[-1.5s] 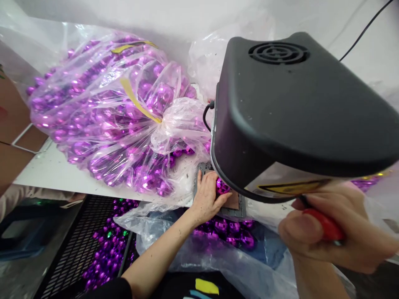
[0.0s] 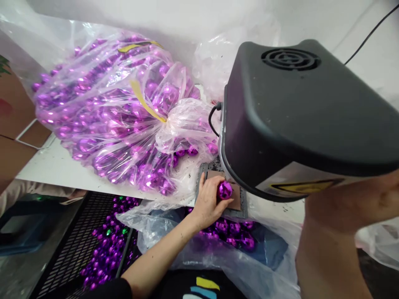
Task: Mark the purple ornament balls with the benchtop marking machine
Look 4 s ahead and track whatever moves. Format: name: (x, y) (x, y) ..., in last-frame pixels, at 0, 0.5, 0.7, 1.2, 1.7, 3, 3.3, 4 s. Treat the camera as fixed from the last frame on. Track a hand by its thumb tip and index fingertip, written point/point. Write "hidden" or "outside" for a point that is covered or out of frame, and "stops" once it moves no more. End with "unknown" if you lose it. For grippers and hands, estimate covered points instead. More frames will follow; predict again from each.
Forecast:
red-handled machine lever: hidden hidden hidden hidden (387, 127) hidden (308, 226) (392, 179)
purple ornament ball: hidden (185, 161) (185, 161) (202, 177) (220, 184) (227, 186) stops
left hand: (229, 198)/(228, 183) (193, 194)/(192, 180) (170, 178)/(172, 168) (204, 180)/(204, 167) (223, 188)/(220, 176) (230, 193)/(229, 177) (230, 193)/(229, 177) (229, 192)/(225, 177)

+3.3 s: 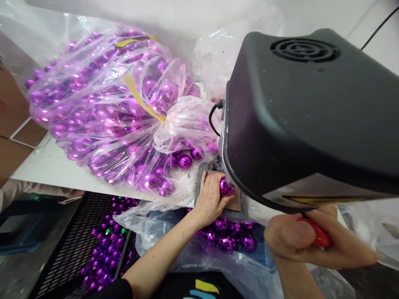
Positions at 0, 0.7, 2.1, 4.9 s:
red-handled machine lever: (315, 233) outside outside hidden
purple ornament ball: (185, 161) (185, 161) (211, 180) (225, 187)
left hand: (231, 195)/(229, 177) (229, 193)/(226, 178) (214, 179)/(211, 171) (229, 194)/(228, 179)
right hand: (294, 222)/(293, 211) outside/(336, 168) (385, 105)/(343, 132) unknown

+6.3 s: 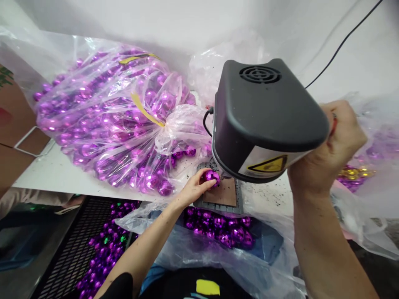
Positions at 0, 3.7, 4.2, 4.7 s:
red-handled machine lever: (333, 123) (342, 134) (338, 126) (333, 120)
purple ornament ball: (211, 178) (220, 190) hidden hidden
left hand: (218, 181)/(216, 172) (226, 199)/(223, 182) (200, 163)/(199, 154) unknown
right hand: (319, 108)/(297, 123) (337, 131)/(304, 131) unknown

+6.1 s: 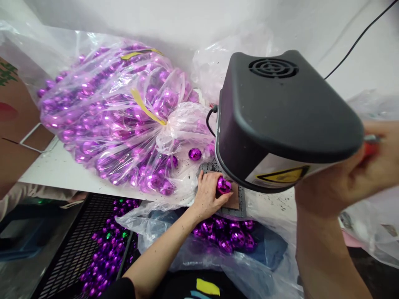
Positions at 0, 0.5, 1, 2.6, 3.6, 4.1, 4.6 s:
red-handled machine lever: (369, 147) (329, 191) (303, 219) hidden hidden (354, 130) (350, 127)
open clear plastic bag of purple balls: (218, 241) (218, 241) (218, 241) (218, 241) (218, 242) (210, 235) (211, 237)
left hand: (230, 192)/(228, 179) (230, 193)/(229, 178) (233, 193)/(229, 179) (190, 225)/(186, 220) (222, 237)/(221, 210) (200, 214)/(200, 207) (198, 168)/(199, 165)

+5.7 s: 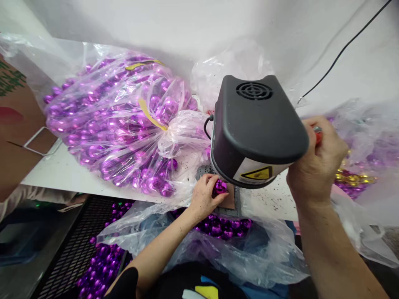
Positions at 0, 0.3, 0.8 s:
red-handled machine lever: (318, 136) (321, 142) (285, 212)
right hand: (302, 123)/(285, 135) (298, 132)/(287, 138) (265, 199)/(267, 200)

